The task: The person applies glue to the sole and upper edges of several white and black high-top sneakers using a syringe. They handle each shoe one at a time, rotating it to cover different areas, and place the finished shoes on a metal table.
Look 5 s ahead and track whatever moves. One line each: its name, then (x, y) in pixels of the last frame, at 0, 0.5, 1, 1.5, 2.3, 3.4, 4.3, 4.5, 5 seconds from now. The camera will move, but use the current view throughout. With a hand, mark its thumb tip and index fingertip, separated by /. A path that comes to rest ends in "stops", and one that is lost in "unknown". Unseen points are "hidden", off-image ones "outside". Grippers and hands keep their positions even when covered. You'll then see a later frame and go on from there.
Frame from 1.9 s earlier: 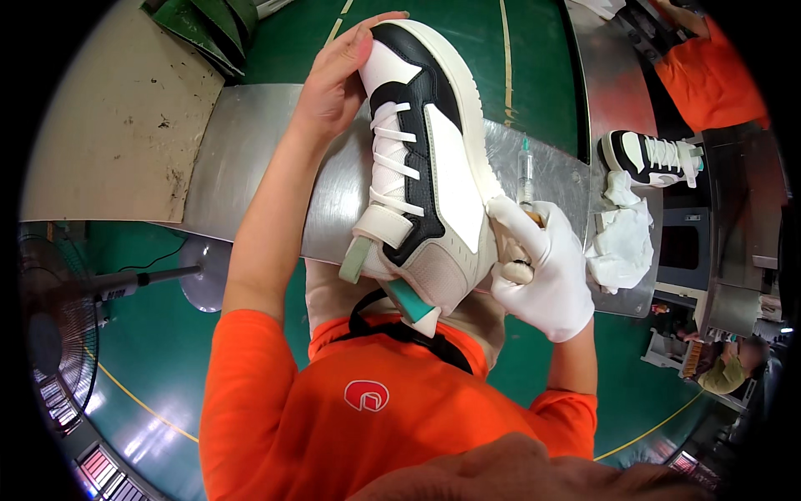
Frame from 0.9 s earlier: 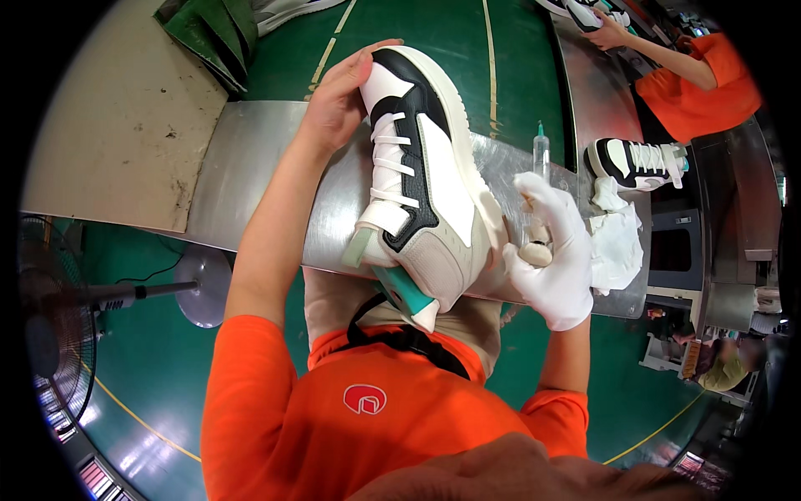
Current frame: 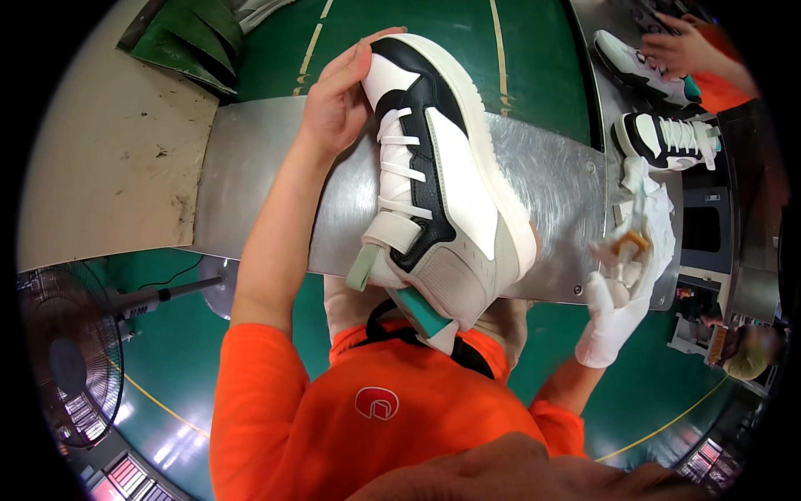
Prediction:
white and black high-top sneaker: (448, 194) (436, 197) (442, 197) (443, 195) (449, 193) outside (304, 5) stops
glue syringe with green tip: (626, 248) (545, 238) (539, 230) (538, 230) (543, 144) (613, 258) (616, 251) (608, 255) (620, 271)
white and black high-top sneaker: (666, 140) (666, 140) (666, 140) (666, 140) (666, 140) (666, 140) (696, 108) (701, 98) (434, 246)
left hand: (358, 43)/(398, 34) (367, 46)/(405, 37) (369, 44)/(409, 38) (371, 44)/(411, 38) (376, 47)/(411, 39) (260, 33)/(249, 40) (689, 65)/(718, 83) (639, 35)/(708, 65) (377, 295)/(396, 289)
right hand: (586, 271)/(635, 224) (583, 361)/(556, 240) (571, 332)/(561, 283) (564, 327)/(552, 271) (520, 189)/(544, 125) (565, 266)/(614, 254) (582, 254)/(612, 242) (587, 253)/(618, 243) (604, 292)/(613, 260)

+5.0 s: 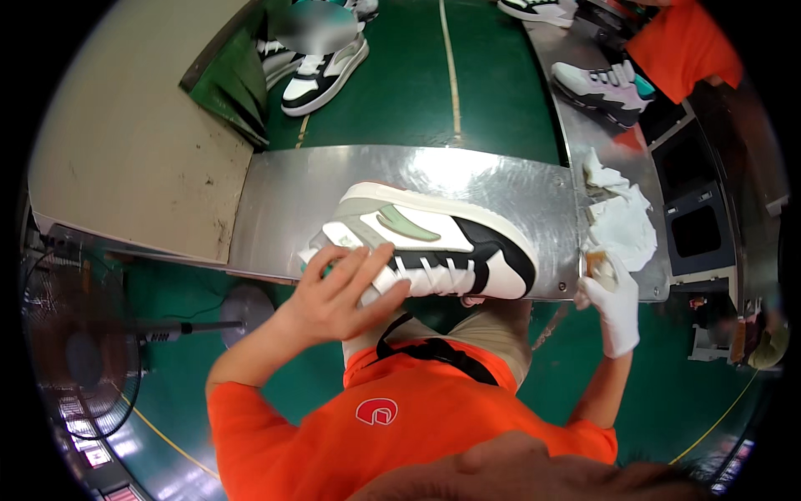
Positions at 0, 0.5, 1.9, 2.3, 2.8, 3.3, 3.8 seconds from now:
glue syringe with green tip: (597, 261) (477, 220) (523, 228) (557, 246) (582, 264) (583, 268) (567, 258)
white and black high-top sneaker: (425, 244) (401, 250) (417, 249) (426, 250) (443, 245) (460, 225) (466, 221)
left hand: (384, 286)/(397, 275) (389, 300)/(392, 290) (390, 294)/(393, 287) (397, 293)/(399, 283) (395, 290)/(405, 256) (406, 250)/(419, 198) (431, 260)/(425, 202)
right hand: (584, 279)/(590, 254) (578, 257)/(492, 220) (611, 250)/(529, 228) (635, 271)/(564, 248) (643, 306)/(614, 291) (625, 309)/(584, 269) (580, 268)/(558, 250)

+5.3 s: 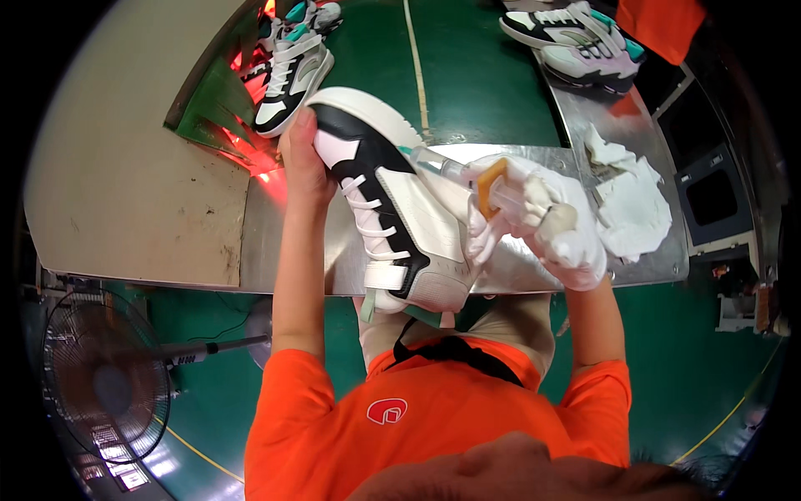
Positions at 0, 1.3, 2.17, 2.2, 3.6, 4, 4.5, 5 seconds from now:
glue syringe with green tip: (476, 183) (494, 200) (532, 219) (535, 220) (484, 293) (480, 301) (606, 232) (606, 255)
white and black high-top sneaker: (390, 207) (413, 227) (398, 235) (393, 236) (383, 244) (396, 248) (365, 115) (341, 56)
left hand: (300, 107)/(329, 95) (302, 127)/(335, 127) (308, 128)/(332, 130) (308, 128)/(331, 132) (347, 326)/(381, 343) (370, 335)/(389, 319) (333, 147)/(361, 153) (480, 38)/(505, 23)
right hand: (533, 251)/(474, 171) (572, 219)/(512, 199) (592, 253)/(563, 236) (591, 257)/(558, 235) (473, 367)/(474, 289) (465, 373)/(474, 299) (554, 260)/(600, 227) (557, 266)/(602, 241)

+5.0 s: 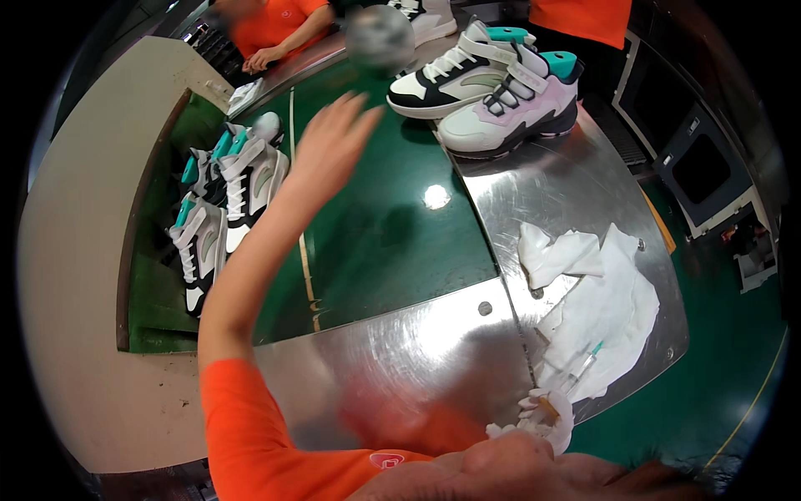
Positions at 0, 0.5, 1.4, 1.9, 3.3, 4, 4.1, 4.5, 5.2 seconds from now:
glue syringe with green tip: (561, 391) (559, 372) (574, 389) (468, 498) (568, 408) (470, 476) (466, 479) (502, 475) (512, 487)
white and lilac sneaker with black sole: (513, 109) (497, 111) (345, 449) (345, 449) (354, 438) (352, 444) (354, 443) (360, 448) (364, 451)
left hand: (357, 146)/(376, 114) (505, 88)/(538, 81) (323, 491)/(313, 485) (327, 490)/(319, 483) (344, 488)/(327, 482) (335, 488)/(325, 481) (339, 490)/(322, 482) (341, 491)/(323, 485) (345, 496)/(328, 494)
right hand: (499, 417)/(552, 380) (498, 410)/(548, 369) (553, 427)/(574, 374) outside/(481, 494) (519, 441)/(542, 392) outside/(478, 459) outside/(477, 465) outside/(510, 468) outside/(513, 473)

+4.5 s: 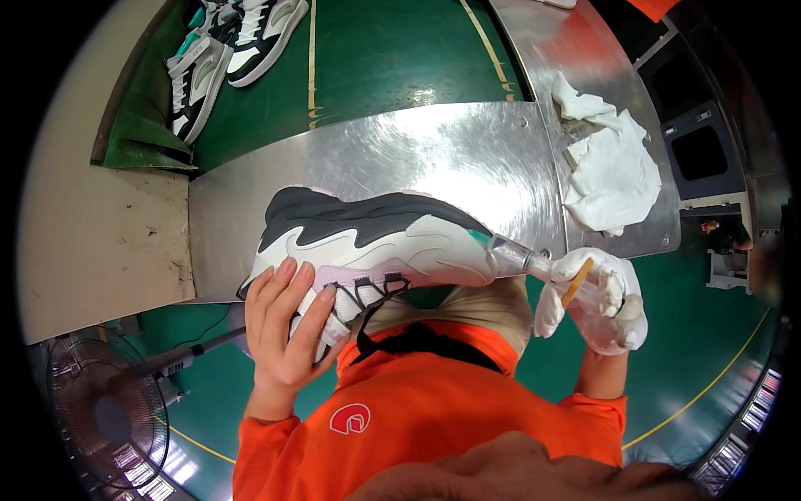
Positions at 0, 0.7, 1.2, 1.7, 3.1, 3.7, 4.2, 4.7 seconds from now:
glue syringe with green tip: (553, 271) (558, 298) (542, 319) (500, 289) (556, 209) (371, 134) (421, 155) (427, 172)
white and lilac sneaker with black sole: (369, 254) (390, 261) (389, 261) (412, 209) (366, 221) (305, 182) (309, 180) (311, 187)
left hand: (335, 321)/(325, 290) (341, 327)/(332, 303) (342, 324)/(334, 296) (329, 257)/(332, 196) (337, 104)/(376, 35) (220, 121)/(246, 107) (222, 121)/(252, 112) (223, 122)/(251, 112)
right hand: (625, 346)/(556, 272) (606, 372)/(552, 287) (536, 413)/(548, 349) (469, 366)/(490, 299) (554, 381)/(541, 222) (427, 200)/(378, 129) (492, 222)/(461, 168) (483, 265)/(515, 204)

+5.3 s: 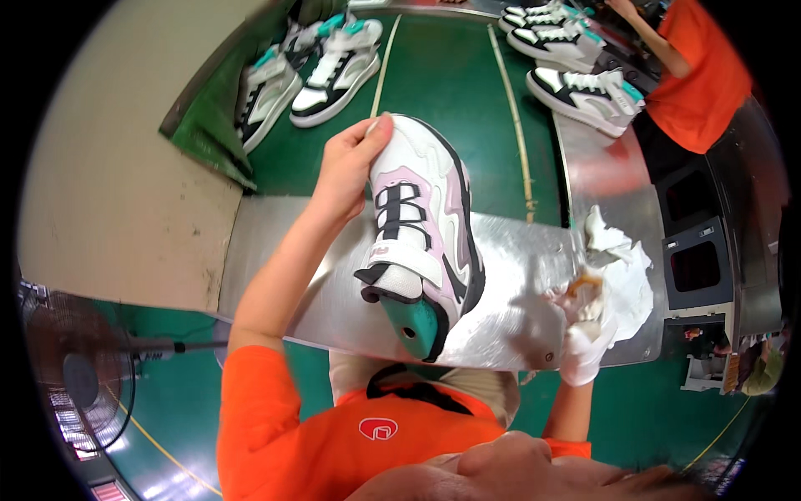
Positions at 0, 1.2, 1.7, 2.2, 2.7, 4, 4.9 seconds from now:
glue syringe with green tip: (584, 294) (605, 328) (586, 312) (601, 313) (615, 314) (456, 319) (512, 337)
white and lilac sneaker with black sole: (422, 232) (456, 39) (456, 39) (456, 39) (456, 39) hidden hidden
white and black high-top sneaker: (586, 98) (587, 104) (388, 230) (473, 309) (449, 347) (383, 336) (396, 342)
left hand: (385, 117)/(400, 123) (544, 80)/(541, 91) (291, 232)/(308, 228) (532, 418)/(540, 389) (413, 318)/(444, 307) (373, 382)/(380, 365) (366, 372)/(375, 365)
right hand: (564, 325)/(579, 276) (551, 350)/(592, 330) (541, 330)/(587, 310) (582, 294)/(601, 276) (592, 321)/(617, 296) (523, 375)/(462, 319) (576, 386)/(520, 336)

